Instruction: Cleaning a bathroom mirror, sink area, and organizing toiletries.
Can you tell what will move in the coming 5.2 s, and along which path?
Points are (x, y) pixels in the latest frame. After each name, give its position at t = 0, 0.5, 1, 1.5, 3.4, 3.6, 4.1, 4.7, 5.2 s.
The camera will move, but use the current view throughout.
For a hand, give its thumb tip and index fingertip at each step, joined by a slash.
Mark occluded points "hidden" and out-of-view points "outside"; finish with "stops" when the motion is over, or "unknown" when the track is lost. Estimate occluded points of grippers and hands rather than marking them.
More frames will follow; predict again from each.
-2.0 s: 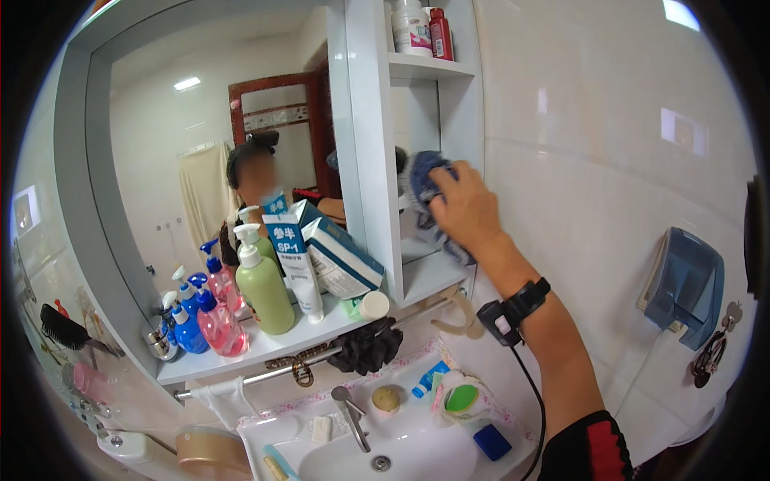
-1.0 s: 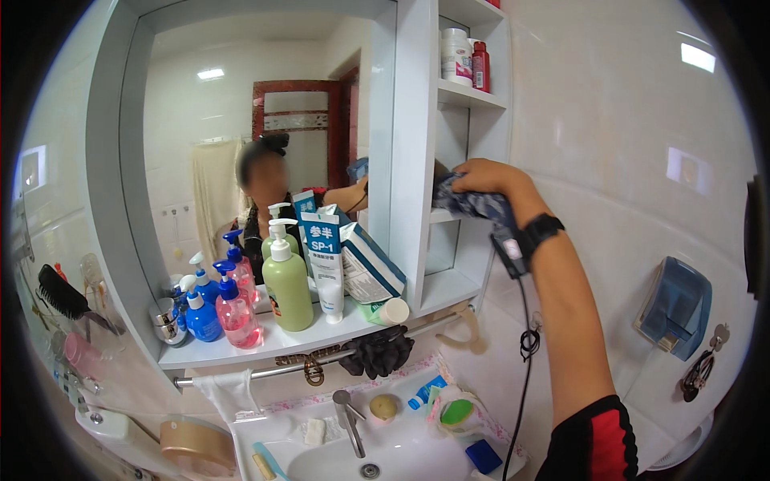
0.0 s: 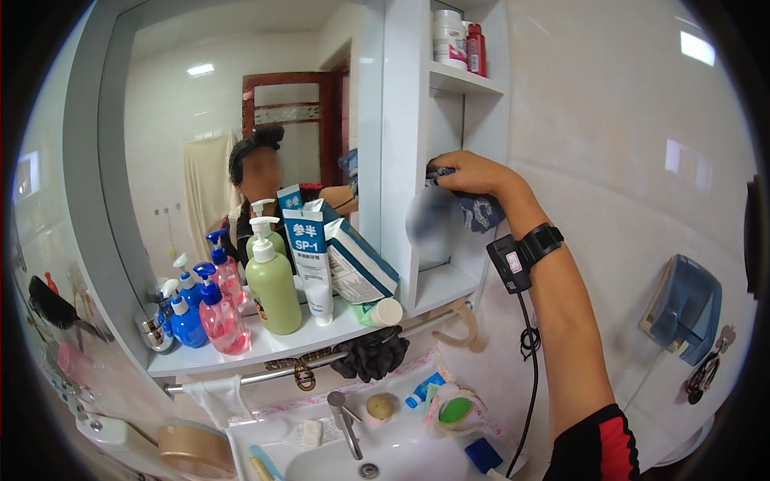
blue-grey cleaning cloth: (463, 207) (373, 435) (303, 480) outside outside stops
slim dark red cosmetic tube: hidden hidden (288, 468) (332, 456) hidden hidden hidden (458, 192) (458, 192)
left hand: outside outside/(270, 477) (314, 466)/(335, 463) (317, 473)/(332, 460) outside stops
right hand: (442, 185)/(432, 176) (367, 423)/(348, 405) (319, 448)/(310, 441) (322, 445)/(321, 455) (389, 427)/(407, 396) (379, 424)/(398, 398) (376, 423)/(391, 404) (378, 425)/(392, 400) (385, 427)/(390, 408)

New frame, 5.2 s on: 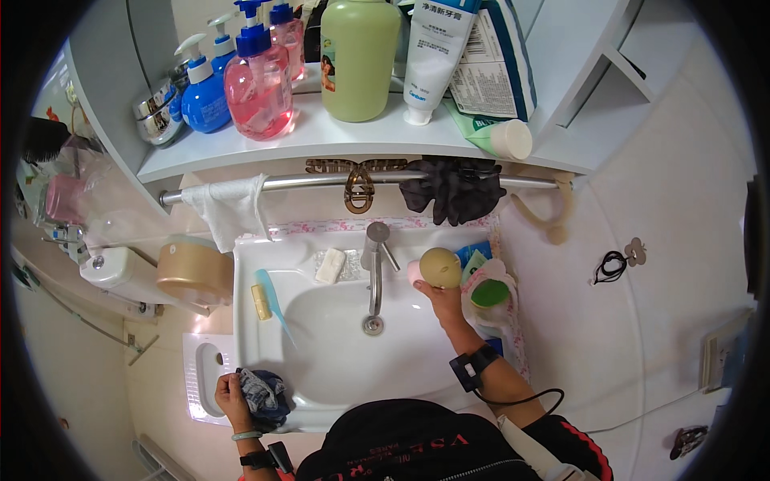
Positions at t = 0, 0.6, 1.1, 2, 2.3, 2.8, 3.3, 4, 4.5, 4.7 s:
blue-grey cleaning cloth: (263, 398) (267, 393) hidden hidden hidden (265, 393) (263, 392) (263, 393) (365, 359) (329, 348)
olive figurine with pink base: (438, 268) (486, 272) (661, 173) (622, 21) (625, 26) hidden hidden hidden (624, 21) (624, 21)
dark blue plastic case: (494, 346) (494, 346) (494, 346) (494, 346) (494, 346) (494, 346) (494, 346) (482, 344) (390, 368) (403, 358)
left hand: (232, 375)/(238, 380) (233, 373)/(240, 379) (237, 374)/(241, 373) (235, 374)/(241, 375) (236, 374)/(243, 375) (232, 372)/(237, 378) (233, 369)/(237, 373) (233, 362)/(248, 362) (357, 319)/(346, 314) (295, 301)/(299, 300)
right hand: (415, 284)/(429, 263) (459, 297)/(471, 266) (625, 203)/(628, 159) (592, 34)/(631, 44) (615, 33)/(644, 41) (670, 47)/(655, 35) (507, 329)/(512, 321) (493, 353)/(487, 335) (395, 362)/(376, 346) (431, 370)/(402, 337)

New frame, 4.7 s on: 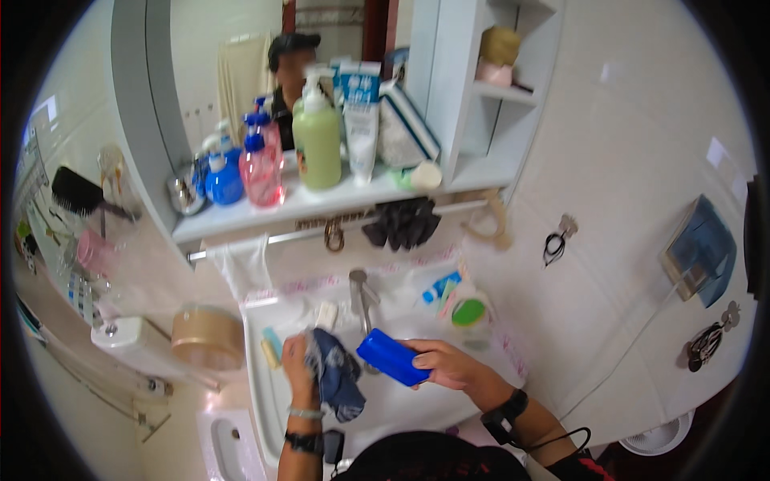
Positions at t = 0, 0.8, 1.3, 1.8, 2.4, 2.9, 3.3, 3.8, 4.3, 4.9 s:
blue-grey cleaning cloth: (336, 374) (278, 401) (276, 401) (275, 403) (276, 401) (277, 400) (275, 402) (278, 400) (327, 374) (365, 334)
dark blue plastic case: (392, 357) (497, 76) (488, 78) stops
white and teal tissue pack: (407, 126) (407, 126) (407, 126) (407, 126) (407, 126) (407, 126) (407, 126) (406, 115) (447, 136) (505, 148)
thin clear stick: hidden hidden hidden hidden hidden (522, 176) (473, 173) hidden hidden hidden
left hand: (301, 338)/(305, 337) (256, 409)/(258, 413) (255, 412)/(257, 415) (255, 412)/(255, 415) (250, 413)/(252, 414) (248, 411)/(249, 412) (246, 411)/(247, 412) (251, 411)/(253, 413) (319, 346)/(284, 322) (340, 324)/(341, 322)
right hand: (415, 358)/(390, 344) (498, 61)/(501, 67) (497, 78)/(491, 63) (490, 92)/(482, 80) (417, 137)/(427, 117) (535, 141)/(530, 131) (470, 177)/(471, 161) (409, 139)/(432, 102) (431, 156)/(472, 135) (500, 159)/(524, 153)

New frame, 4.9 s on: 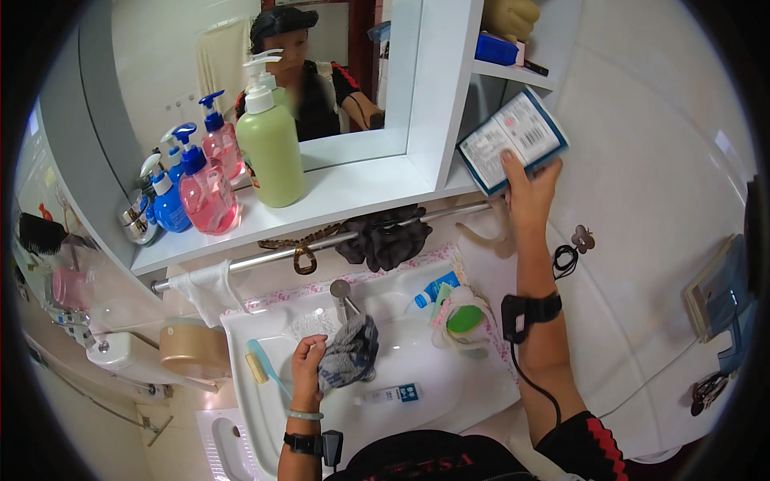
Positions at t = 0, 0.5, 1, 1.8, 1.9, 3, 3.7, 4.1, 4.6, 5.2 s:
blue-grey cleaning cloth: (349, 351) (275, 441) (280, 446) (290, 443) stops
white and teal tissue pack: (511, 141) (478, 139) stops
large mint green tube with white cap: (398, 185) (398, 185) (398, 185) (398, 185) (398, 185) (344, 375) (409, 321) (422, 142) (405, 145) (396, 153)
left hand: (321, 342)/(323, 339) (217, 434)/(224, 419) (233, 437)/(234, 437) (260, 434)/(263, 435) stops
right hand: (504, 154)/(534, 146) (468, 164)/(479, 137) (479, 262)/(469, 256) (393, 393)/(380, 381) (383, 387)/(372, 375) (380, 384)/(384, 382) (429, 316)/(422, 311) (430, 158)/(437, 111) (411, 137)/(403, 118) (416, 175)/(398, 153)

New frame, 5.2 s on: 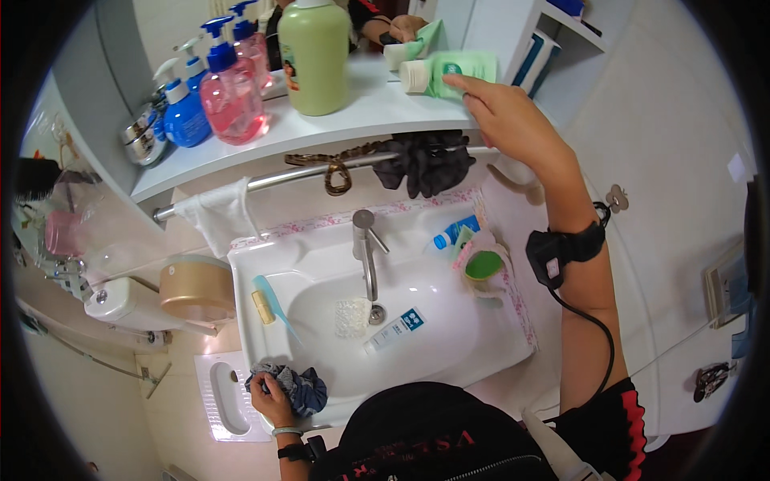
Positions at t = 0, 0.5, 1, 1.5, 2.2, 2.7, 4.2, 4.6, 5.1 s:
fluffy white and pink headband: (484, 257) (484, 257) (469, 266) (487, 221) (621, 3) outside hidden hidden hidden
right hand: (468, 100)/(448, 76) (494, 160)/(481, 150) (477, 254)/(475, 246) (508, 215)/(505, 206) (631, 28)/(627, 31) outside (483, 276)/(477, 265) (486, 276)/(478, 259) (482, 299)/(488, 285)

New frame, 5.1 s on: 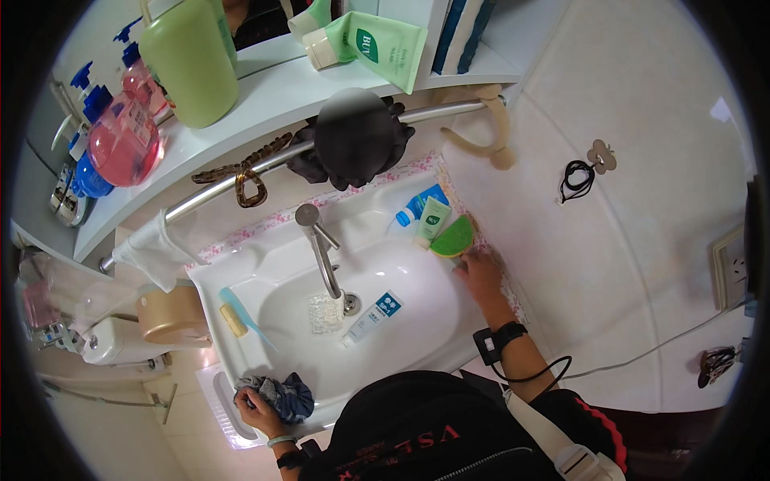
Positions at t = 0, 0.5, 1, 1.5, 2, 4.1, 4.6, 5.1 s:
pale green handled brush: (463, 265) (459, 254) (486, 135) (465, 61) (476, 66) hidden hidden hidden
bright blue tube: (421, 204) (421, 204) (421, 204) (421, 204) (421, 204) (391, 224) (360, 53) (320, 32)
small mint green tube with white cap: (431, 221) (431, 221) (431, 221) (431, 221) (431, 221) (397, 247) (352, 96) (309, 64)
right hand: (461, 273)/(465, 257) (470, 253)/(457, 257) (500, 162)/(484, 141) (470, 59)/(472, 47) (470, 180)/(464, 175) (411, 258)/(402, 219) (393, 123)/(394, 42) (355, 81)/(337, 9)

